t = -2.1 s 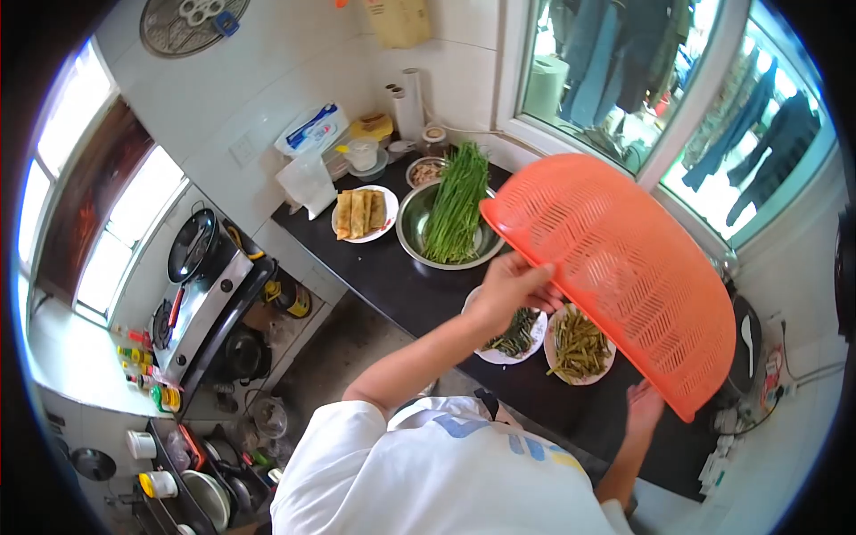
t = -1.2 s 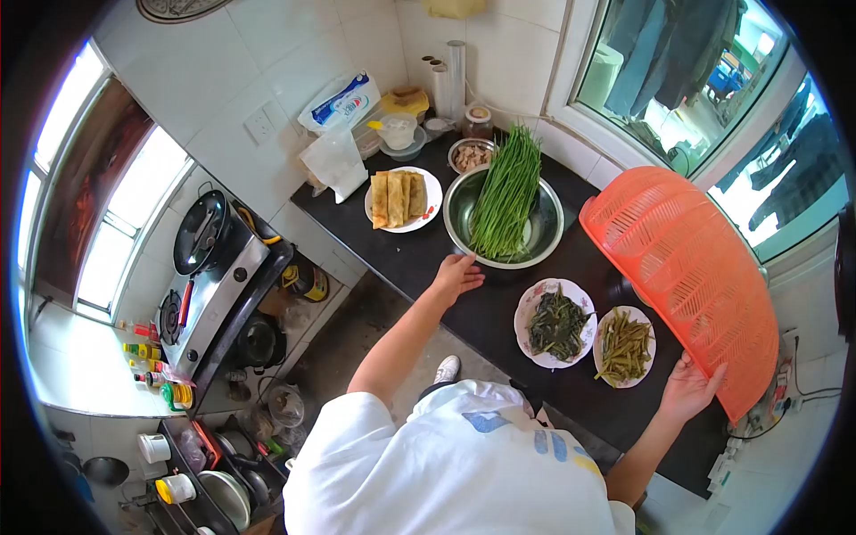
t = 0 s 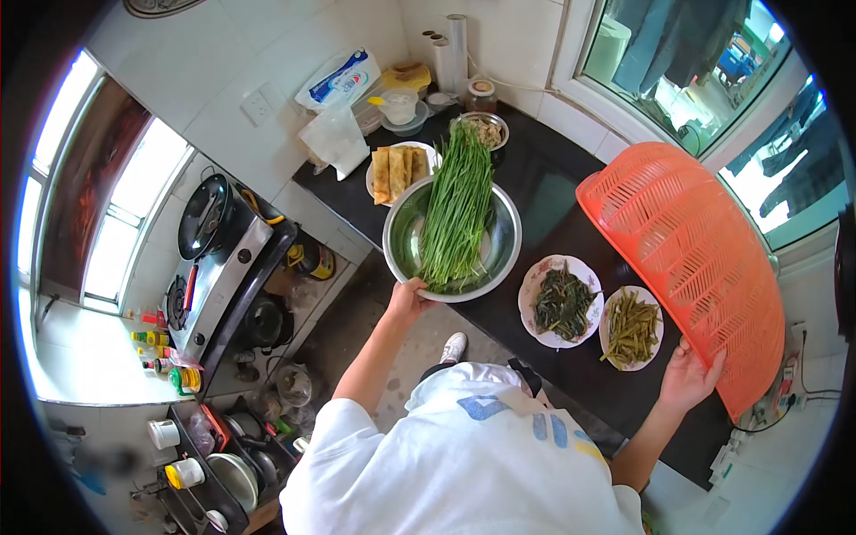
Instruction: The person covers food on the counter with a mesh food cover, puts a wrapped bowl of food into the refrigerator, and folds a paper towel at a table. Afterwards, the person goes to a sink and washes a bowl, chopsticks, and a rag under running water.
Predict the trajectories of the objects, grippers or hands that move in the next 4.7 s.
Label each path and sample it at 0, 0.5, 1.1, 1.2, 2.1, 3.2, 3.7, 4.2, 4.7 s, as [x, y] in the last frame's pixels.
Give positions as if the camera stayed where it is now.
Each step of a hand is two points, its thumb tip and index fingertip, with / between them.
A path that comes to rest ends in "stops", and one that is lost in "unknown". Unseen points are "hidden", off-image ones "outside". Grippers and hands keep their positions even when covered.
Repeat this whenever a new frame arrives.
orange mesh food cover: [689, 265] [689, 262] [695, 236] [700, 237] [708, 232] [697, 226] [697, 226] [725, 239] [738, 285]
small steel bowl of meat: [483, 131] [483, 131] [483, 131] [482, 132] [582, 216] [606, 242] stops
white plate of spring rolls: [401, 173] [401, 173] [401, 173] [401, 173] [401, 173] [399, 171] [387, 167] [388, 169] [655, 341]
left hand: [424, 284]/[432, 276] [433, 292]/[442, 308] [508, 147]/[514, 150] [494, 150]/[503, 153] [577, 235]/[584, 240] [371, 187]/[377, 179] [362, 193]/[364, 179] [341, 198]/[344, 174] [623, 339]/[634, 321]
right hand: [722, 354]/[716, 325] [727, 350]/[723, 323] [741, 352]/[739, 326] [751, 350]/[750, 328] [761, 341]/[762, 316] [744, 343]/[739, 321] [747, 346]/[743, 326] [760, 343]/[749, 318] [740, 357]/[719, 339]

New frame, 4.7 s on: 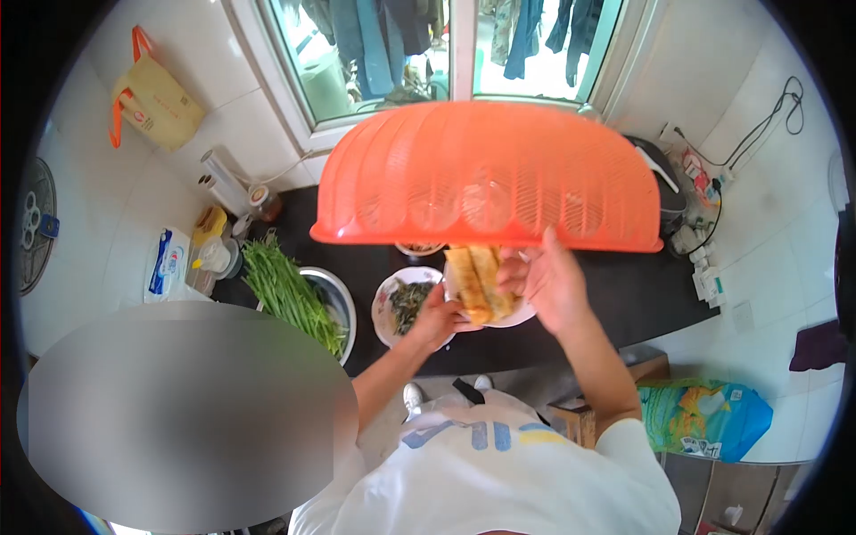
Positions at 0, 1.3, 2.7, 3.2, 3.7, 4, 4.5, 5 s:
orange mesh food cover: [487, 181] [492, 172] [494, 186] [492, 192] [492, 216] [488, 232] [492, 225] [492, 192]
white plate of spring rolls: [487, 284] hidden [550, 213] [550, 213] [550, 213] hidden hidden hidden
floral plate of dark leafy greens: [409, 306] [409, 306] [409, 306] [409, 306] [419, 316] [413, 329] [430, 314] [430, 314]
left hand: [464, 304]/[465, 282] [486, 243]/[489, 244] [579, 281]/[583, 286] [563, 332]/[565, 338] [395, 346]/[386, 337] [395, 334]/[382, 325] [422, 343]/[427, 318] [416, 259]/[445, 249]
right hand: [557, 229]/[514, 238] [595, 205]/[558, 218] [593, 221]/[560, 233] [594, 228]/[561, 241] [573, 272]/[540, 284] [555, 310]/[526, 322] [546, 320]/[528, 312] [579, 200]/[581, 196]

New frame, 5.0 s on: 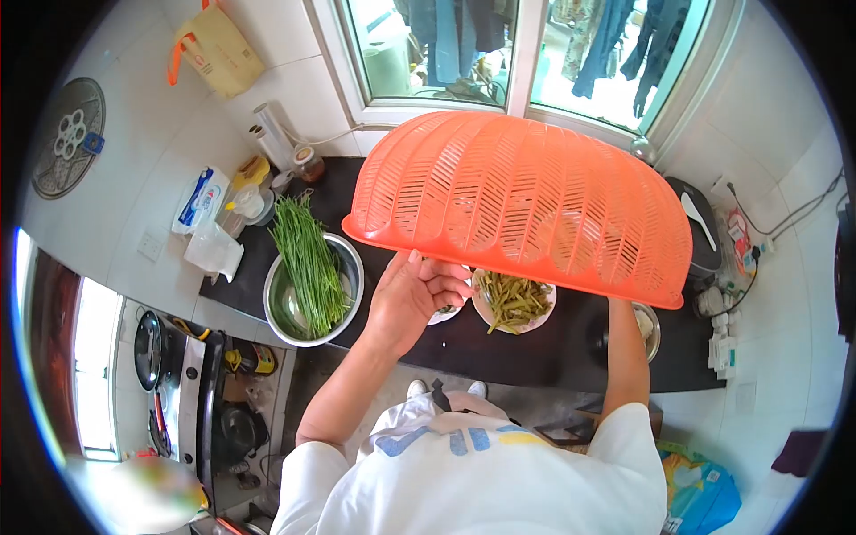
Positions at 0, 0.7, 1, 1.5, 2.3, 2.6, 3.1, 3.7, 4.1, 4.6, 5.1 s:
orange mesh food cover: [522, 203] [516, 225] [502, 251] [493, 272] [477, 265] stops
large steel basin: [313, 289] [313, 289] [313, 289] [313, 289] [291, 285] [273, 283] [278, 277] stops
bunch of green chives: [309, 265] [309, 265] [309, 265] [309, 265] [295, 260] [289, 261] [302, 248] [287, 231] [282, 235] [290, 248] [296, 238]
left hand: [413, 250]/[447, 248] [422, 281]/[445, 268] [405, 325]/[421, 313] [403, 367]/[413, 364] [282, 325]/[290, 321] [244, 315]/[244, 319] [299, 282]/[266, 254] [273, 266]/[261, 258] [268, 272]/[257, 263] [286, 278]/[259, 256] [385, 360]/[379, 345]
right hand: [612, 232]/[616, 229] [593, 221]/[592, 220] [565, 307]/[553, 305] [586, 391]/[575, 385] [536, 398]/[535, 393] [516, 407]/[514, 402] [502, 417]/[503, 415] [487, 413]/[488, 411] [484, 414]/[484, 411] [410, 388]/[407, 388] unknown

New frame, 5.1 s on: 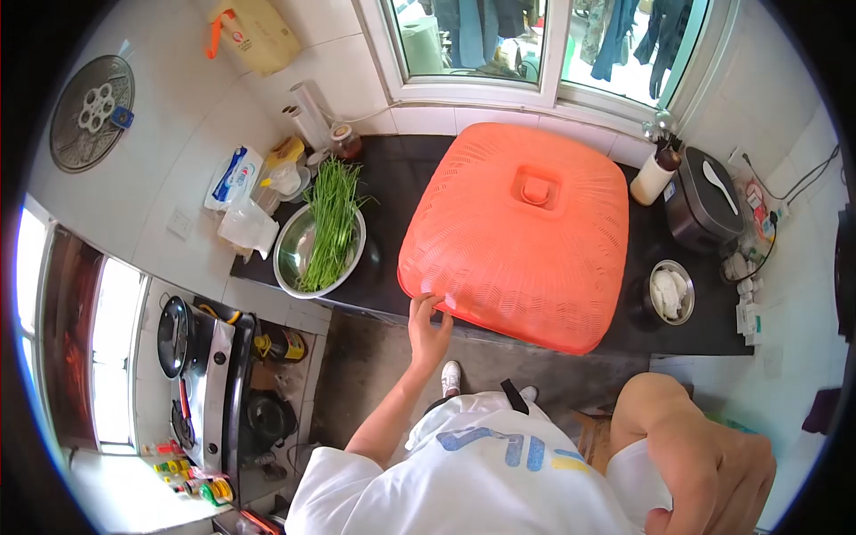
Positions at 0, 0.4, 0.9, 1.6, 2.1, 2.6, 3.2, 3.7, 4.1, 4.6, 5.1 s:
left hand: [445, 313]/[440, 297] [428, 308]/[426, 295] [295, 196]/[292, 183] [282, 83]/[284, 78] [284, 74]/[284, 70] [285, 67]/[284, 67] [286, 63]/[289, 60] stops

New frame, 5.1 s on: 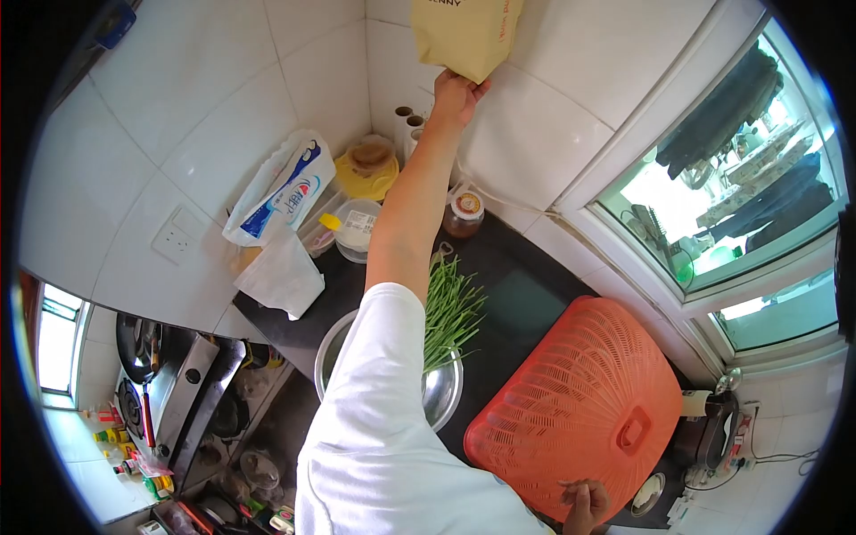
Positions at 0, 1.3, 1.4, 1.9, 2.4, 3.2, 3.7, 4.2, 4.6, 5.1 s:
clear plastic bowl wrap: hidden hidden hidden [472, 131] [618, 490] outside outside outside outside outside
left hand: [472, 68]/[474, 61] [471, 65]/[476, 60] [472, 70]/[475, 64] [471, 129]/[474, 129] [608, 485]/[610, 486] outside outside outside outside outside
right hand: [585, 484]/[575, 491] [585, 485]/[575, 491] [582, 488]/[573, 494] [573, 502]/[565, 508] [602, 530]/[619, 525] outside outside outside outside outside

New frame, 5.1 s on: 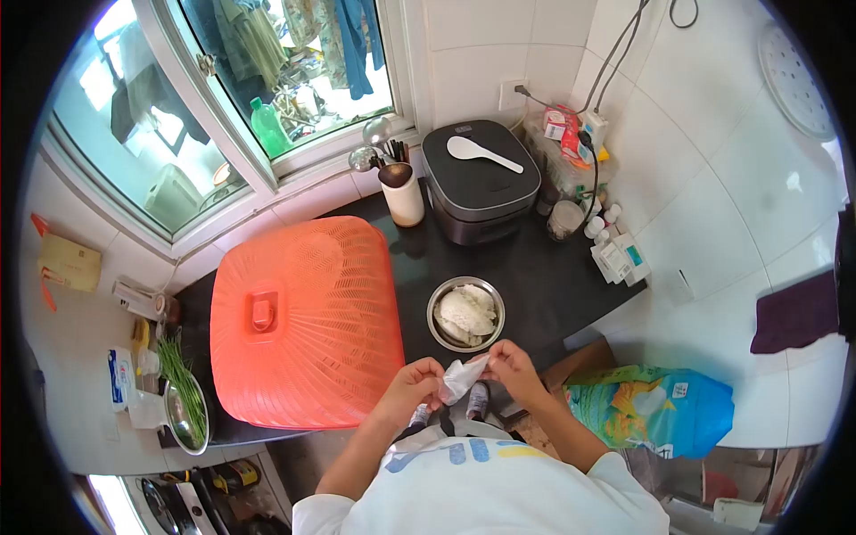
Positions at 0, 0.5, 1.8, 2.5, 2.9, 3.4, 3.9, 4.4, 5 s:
steel bowl of white rice: [465, 314] [465, 314] [465, 314] [463, 310] [463, 310] [476, 349] [460, 498] outside outside
clear plastic bowl wrap: [461, 377] [459, 345] [478, 331] [463, 308] [464, 308] [477, 352] [457, 504] outside outside
left hand: [441, 384]/[445, 375] [448, 351]/[450, 341] [443, 332]/[434, 336] [432, 285]/[435, 306] [423, 312]/[431, 321] [441, 354]/[446, 361] [430, 493]/[440, 487] outside outside
right hand: [489, 360]/[488, 359] [505, 350]/[498, 334] [515, 310]/[517, 323] [485, 272]/[488, 289] [501, 289]/[503, 300] [513, 335]/[517, 346] [493, 505]/[496, 516] outside outside/[742, 528]

